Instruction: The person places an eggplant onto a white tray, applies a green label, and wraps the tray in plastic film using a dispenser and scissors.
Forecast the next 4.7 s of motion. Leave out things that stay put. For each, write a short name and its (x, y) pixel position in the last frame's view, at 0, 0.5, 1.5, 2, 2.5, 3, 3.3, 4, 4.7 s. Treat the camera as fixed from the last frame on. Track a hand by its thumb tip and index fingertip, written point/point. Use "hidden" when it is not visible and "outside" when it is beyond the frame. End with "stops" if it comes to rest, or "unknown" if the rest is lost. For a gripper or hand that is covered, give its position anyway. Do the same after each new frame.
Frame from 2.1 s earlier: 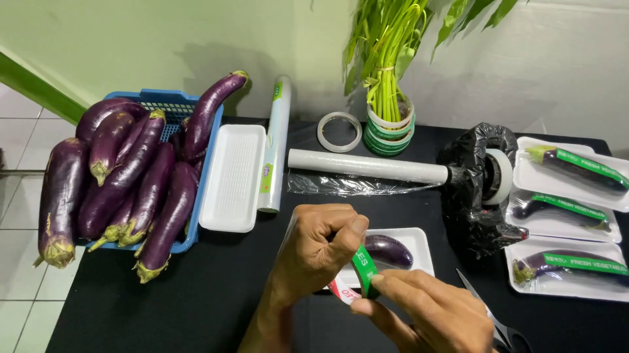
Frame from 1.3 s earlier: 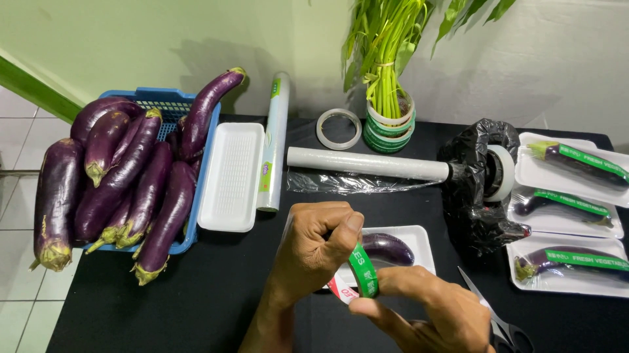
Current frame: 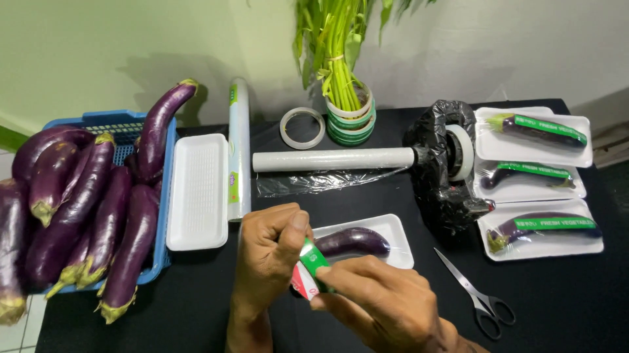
green label tape roll: (309, 270) (317, 261) (312, 270) (312, 274) (309, 285) (322, 281) (346, 263) (338, 278) (351, 283)
left hand: (305, 212)/(300, 256) (303, 210)/(307, 251) (304, 210)/(302, 253) (306, 213)/(305, 254) (323, 221)/(287, 259) (315, 271)/(356, 204) (367, 290)/(357, 231) (361, 315)/(359, 242) (367, 318)/(368, 244)
right hand: (314, 297)/(322, 274) (325, 287)/(334, 280) (322, 287)/(329, 286) (320, 298)/(332, 280) (347, 285)/(339, 282) (363, 259)/(368, 269) (360, 239)/(367, 251) (374, 245)/(379, 254) (392, 235)/(403, 220)

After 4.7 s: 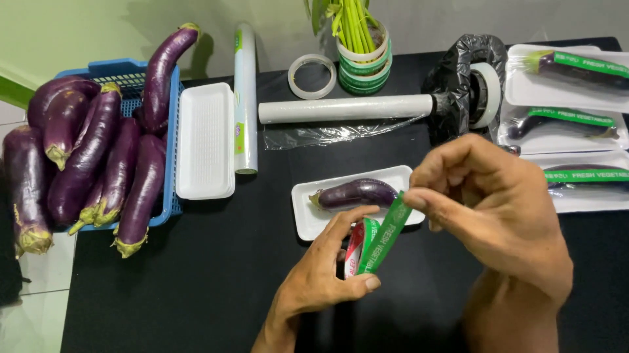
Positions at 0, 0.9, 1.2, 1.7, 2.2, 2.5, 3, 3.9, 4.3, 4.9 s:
green label tape roll: (360, 249) (366, 247) (363, 258) (380, 289) (387, 303) (391, 304) (369, 278) (382, 305) (384, 306) (388, 277)
black-handled scissors: (487, 290) (487, 290) (487, 290) (487, 290) (487, 290) (487, 290) (496, 246) (447, 298) (456, 296) (511, 253)
green Fresh Vegetables label strip: hidden hidden hidden hidden hidden hidden hidden hidden (398, 251) (364, 217)
left hand: (374, 284)/(379, 210) (379, 269)/(375, 220) (378, 281)/(369, 225) (400, 311)/(367, 223) (408, 325)/(396, 231) (410, 329)/(389, 229) (397, 299)/(367, 217) (410, 338)/(404, 239) (413, 338)/(405, 237) (416, 312)/(365, 216)
right hand: (405, 200)/(418, 184) (422, 150)/(449, 132) (401, 147)/(411, 134) (382, 142)/(386, 133) (382, 166)/(384, 159) (426, 171)/(418, 160) (516, 279)/(514, 248) (479, 337)/(449, 303) (479, 320)/(452, 303) (537, 300)/(538, 264)

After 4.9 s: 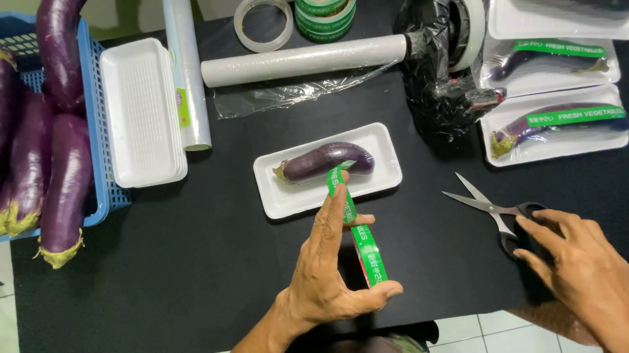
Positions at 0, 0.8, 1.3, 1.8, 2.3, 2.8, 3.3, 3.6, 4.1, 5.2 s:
green label tape roll: (370, 257) (429, 201) stops
black-handled scissors: (496, 211) (530, 210) stops
green Fresh Vegetables label strip: (340, 191) (353, 211) (433, 205) (438, 228) (430, 219) (430, 219) (434, 206) (448, 213) (449, 217) (322, 151)
left hand: (402, 287)/(340, 191) (337, 313)/(334, 186) (394, 281)/(369, 213) (386, 191)/(411, 212) (386, 200)/(409, 204) (369, 189)/(377, 207) (363, 196)/(369, 210) (377, 196)/(389, 192) (389, 201)/(414, 206) (279, 159)/(279, 156)
right hand: (521, 252)/(523, 217) (381, 235)/(363, 207) (465, 205)/(460, 219) (479, 232)/(471, 245) (491, 228)/(483, 246) (497, 224)/(487, 241) (496, 207)/(487, 227) (502, 221)/(491, 236) (508, 220)/(496, 238) (364, 144)/(370, 156)

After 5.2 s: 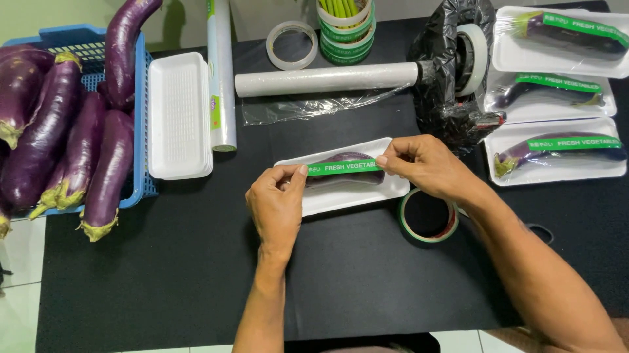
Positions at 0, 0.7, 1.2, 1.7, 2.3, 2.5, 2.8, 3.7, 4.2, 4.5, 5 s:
wrapped white tray with eggplant: (342, 177) (342, 177) (342, 177) (342, 177) (342, 177) (342, 177) (342, 177) (351, 186) (350, 194) (349, 196) (361, 200)
green Fresh Vegetables label strip: (342, 167) (342, 174) (341, 172) (341, 172) (343, 172) (350, 173) (351, 174) (343, 192) (343, 200) (343, 201) (360, 203)
left hand: (302, 171)/(303, 169) (307, 178)/(292, 172) (334, 198)/(339, 169) (361, 210)/(363, 172) (358, 213)/(357, 172) (347, 212)/(346, 176) (340, 208)/(321, 173) (319, 207)/(274, 178) (320, 209)/(277, 181) (321, 210)/(278, 182) (311, 224)/(281, 189)
right hand: (381, 163)/(386, 175) (383, 167)/(389, 179) (383, 166)/(393, 178) (384, 168)/(395, 178) (366, 207)/(364, 168) (377, 209)/(380, 168) (381, 207)/(386, 168) (404, 174)/(404, 167) (398, 187)/(387, 165) (397, 194)/(388, 166) (440, 174)/(418, 195)

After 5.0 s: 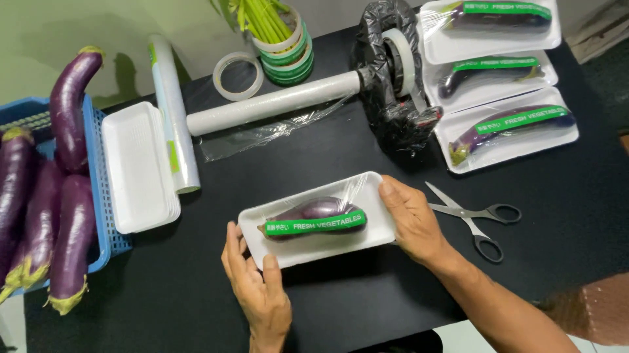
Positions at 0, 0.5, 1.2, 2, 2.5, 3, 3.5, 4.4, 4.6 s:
green label tape roll: (402, 218) (402, 218) (402, 218) (467, 220) (443, 257) stops
wrapped white tray with eggplant: (316, 221) (565, 83) (508, 116) stops
black-handled scissors: (466, 215) (466, 215) (472, 230) (467, 211) (461, 239) stops
white roll of plastic film: (274, 104) (274, 104) (274, 104) (274, 104) (274, 104) (274, 104) (274, 104) (266, 139) (267, 138)
green Fresh Vegetables label strip: (316, 225) (572, 71) (521, 98) stops
left hand: (266, 258)/(231, 228) (265, 251)/(245, 226) (382, 269)/(357, 212) (418, 252)/(409, 206) (420, 284)/(418, 281) unknown
right hand: (382, 183)/(369, 206) outside (463, 261)/(486, 213) (453, 229)/(472, 205) (393, 237)/(392, 218) (386, 207)/(385, 199) (402, 216)/(400, 213) (349, 126)/(346, 130) (349, 126)/(349, 130)

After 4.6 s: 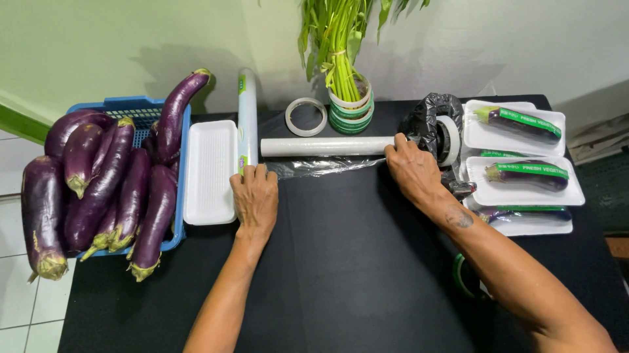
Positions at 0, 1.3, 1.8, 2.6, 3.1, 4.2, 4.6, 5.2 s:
white roll of plastic film: (329, 147) (367, 200) (373, 198) (396, 192) (377, 201) (362, 206) (342, 224) (351, 192)
left hand: (268, 180)/(269, 186) (320, 252)/(304, 205) (395, 222)/(394, 182) (356, 209)/(364, 201) (330, 234)/(318, 202) (268, 213)/(268, 217) (254, 220)/(255, 225) (257, 172)/(253, 179)
right hand: (396, 154)/(395, 157) (447, 195)/(461, 198) (447, 190)/(472, 196) (456, 184)/(466, 193) (453, 182)/(458, 190) (463, 180)/(459, 177) (463, 205)/(465, 203) (453, 185)/(456, 187)

